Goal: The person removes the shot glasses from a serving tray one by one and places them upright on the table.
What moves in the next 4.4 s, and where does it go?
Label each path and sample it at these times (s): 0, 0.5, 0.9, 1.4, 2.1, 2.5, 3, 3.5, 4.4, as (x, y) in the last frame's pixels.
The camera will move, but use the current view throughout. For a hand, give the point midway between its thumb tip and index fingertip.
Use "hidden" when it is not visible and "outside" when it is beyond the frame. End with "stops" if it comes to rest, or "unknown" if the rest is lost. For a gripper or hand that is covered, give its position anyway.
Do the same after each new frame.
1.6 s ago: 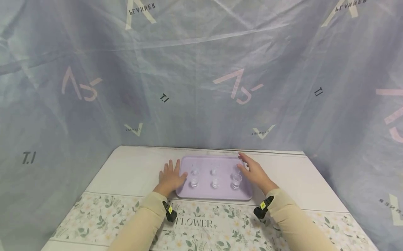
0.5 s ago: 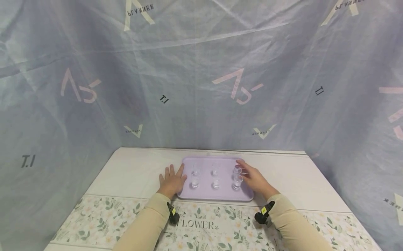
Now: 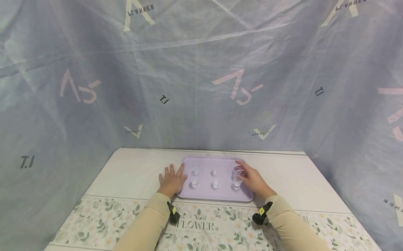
clear shot glass: (237, 170) (239, 170) (243, 169) (251, 166) stops
right hand: (238, 169) (239, 166) (245, 164) (252, 159) (255, 158) (255, 159) (255, 161) (256, 161) (250, 158)

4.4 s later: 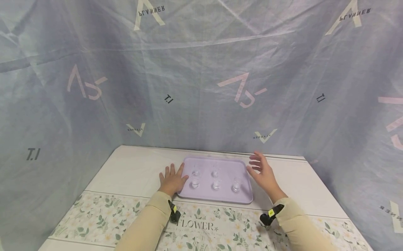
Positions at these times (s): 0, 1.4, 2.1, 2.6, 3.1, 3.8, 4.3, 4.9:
clear shot glass: (236, 185) (238, 185) (243, 182) (250, 181) (260, 178) (266, 173) stops
right hand: (251, 160) (239, 177) (245, 175) (252, 172) (262, 169) (270, 167) stops

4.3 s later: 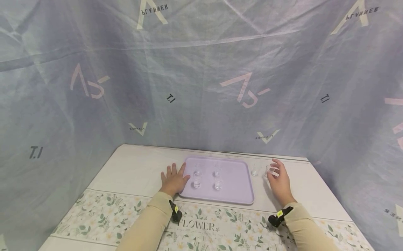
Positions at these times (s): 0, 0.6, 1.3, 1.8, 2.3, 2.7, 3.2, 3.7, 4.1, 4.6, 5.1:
right hand: (272, 166) (272, 166) (272, 167) (272, 167) (261, 158) (245, 155) (232, 158) (226, 162) (221, 164) (220, 164) (224, 160)

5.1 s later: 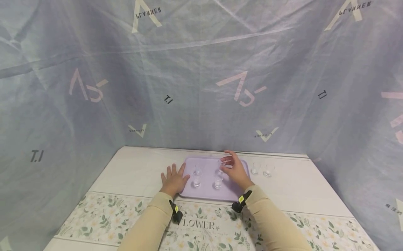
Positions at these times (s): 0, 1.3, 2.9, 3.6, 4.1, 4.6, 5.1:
clear shot glass: (221, 167) (243, 172) (257, 176) stops
right hand: (223, 160) (244, 163) (261, 169) (261, 171) (261, 172) (259, 165) (243, 165)

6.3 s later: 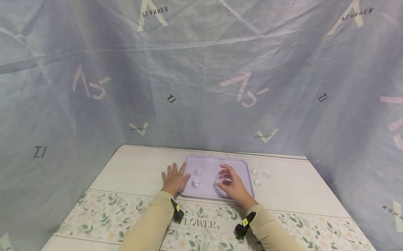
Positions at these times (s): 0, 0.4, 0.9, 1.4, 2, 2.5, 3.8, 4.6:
clear shot glass: (218, 182) (219, 181) (223, 181) (231, 183) (243, 185) (252, 186) (270, 185) (273, 183)
right hand: (219, 176) (220, 175) (224, 175) (232, 176) (244, 177) (254, 179) (273, 178) (276, 174)

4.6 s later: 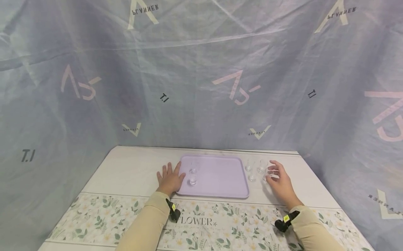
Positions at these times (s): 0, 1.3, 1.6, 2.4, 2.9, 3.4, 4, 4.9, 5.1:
clear shot glass: (193, 168) (193, 168) (193, 168) (193, 168) (193, 168) (193, 168) (195, 168) (201, 168) (207, 169)
right hand: (270, 169) (269, 171) (269, 169) (235, 153) (208, 157) (198, 161) (196, 161) (202, 159) (206, 161)

